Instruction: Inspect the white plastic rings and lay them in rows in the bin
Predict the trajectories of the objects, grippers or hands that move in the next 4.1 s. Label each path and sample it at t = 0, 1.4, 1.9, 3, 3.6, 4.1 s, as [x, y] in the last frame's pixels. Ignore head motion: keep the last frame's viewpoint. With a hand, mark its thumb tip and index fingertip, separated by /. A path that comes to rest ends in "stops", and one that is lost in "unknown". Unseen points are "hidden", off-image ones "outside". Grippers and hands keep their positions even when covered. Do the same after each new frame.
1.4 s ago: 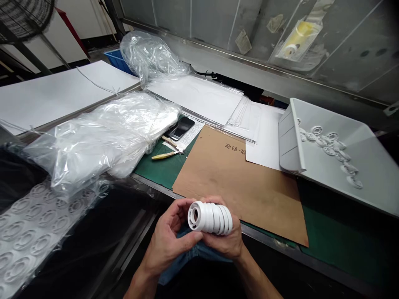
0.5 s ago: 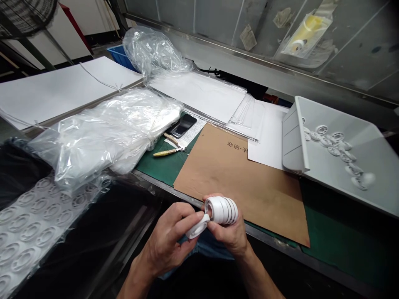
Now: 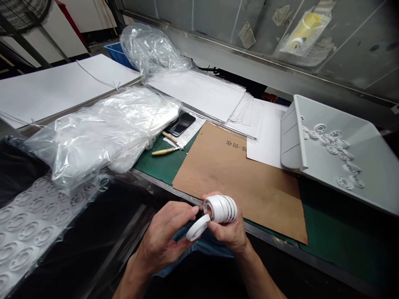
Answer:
stack of white plastic rings: [221, 208] [210, 216] [210, 217] [210, 213] [216, 204] [210, 209]
white plastic ring: [198, 228] [192, 220] [186, 211] [184, 213] [178, 220] [173, 217]
left hand: [196, 233]/[199, 214] [194, 231]/[190, 208] [193, 228]/[183, 208] [190, 226]/[183, 209] [184, 230]/[178, 217] [176, 228]/[175, 214]
right hand: [203, 227]/[205, 204] [197, 231]/[193, 217] [199, 234]/[195, 221] [194, 225]/[192, 211] [195, 210]/[203, 202] [194, 215]/[195, 207]

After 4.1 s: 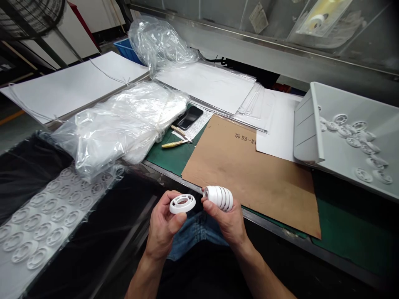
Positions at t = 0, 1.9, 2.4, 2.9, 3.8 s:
stack of white plastic rings: [218, 198] hidden hidden [132, 221] [185, 209]
white plastic ring: [182, 203] outside outside outside hidden
left hand: [186, 212]/[184, 201] outside outside [109, 265]/[101, 242] [169, 237]/[162, 214]

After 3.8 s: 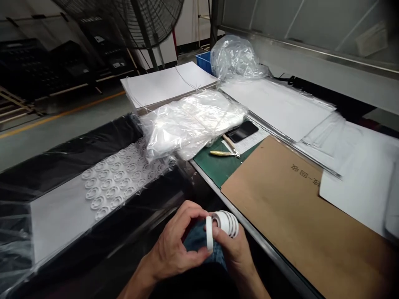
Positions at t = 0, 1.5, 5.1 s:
white plastic ring: [209, 233] [202, 219] [78, 183]
left hand: [206, 245]/[210, 220] [206, 231]/[199, 212] [212, 260]/[217, 228]

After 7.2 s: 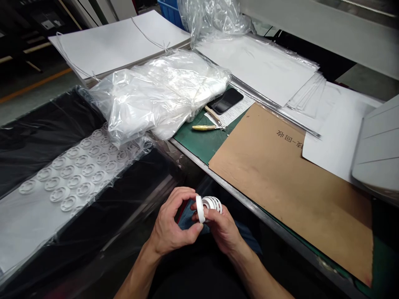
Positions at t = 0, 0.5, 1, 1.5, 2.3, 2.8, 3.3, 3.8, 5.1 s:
stack of white plastic rings: [212, 206] [212, 208] [218, 207] [222, 208] [221, 210] [221, 213] [219, 209] [214, 209] hidden
white plastic ring: [199, 208] [195, 204] [193, 207] [196, 210] [194, 210] [78, 202] [24, 206] [30, 207] hidden
left hand: [198, 219]/[198, 199] [196, 214]/[195, 198] [198, 217]/[199, 203] [199, 224]/[198, 202] [195, 217]/[193, 200] [88, 208]/[57, 195] [31, 206]/[20, 216] [38, 205]/[31, 213] unknown
right hand: [201, 210]/[202, 215] [203, 208]/[199, 209] [206, 211]/[203, 212] [206, 218]/[206, 216] [203, 219]/[202, 217] [206, 219]/[206, 215] [207, 213]/[208, 209] [202, 214]/[203, 208] unknown

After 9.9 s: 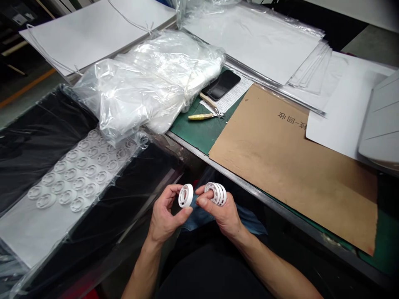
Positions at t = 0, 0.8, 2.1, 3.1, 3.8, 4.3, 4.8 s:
stack of white plastic rings: [216, 194] [217, 193] [214, 195] [217, 193] [212, 202] [211, 202] [209, 202]
white plastic ring: [186, 196] [187, 196] [157, 210] [185, 211] outside [35, 230] [39, 223]
left hand: [192, 207]/[185, 191] [192, 205]/[187, 194] [168, 214]/[158, 201] [184, 217]/[179, 200] [17, 233]/outside [52, 224]/[44, 227] [50, 221]/[41, 226]
right hand: [197, 201]/[198, 202] [200, 196]/[198, 194] [200, 200]/[197, 201] [199, 196]/[197, 201] [198, 210]/[197, 205] unknown

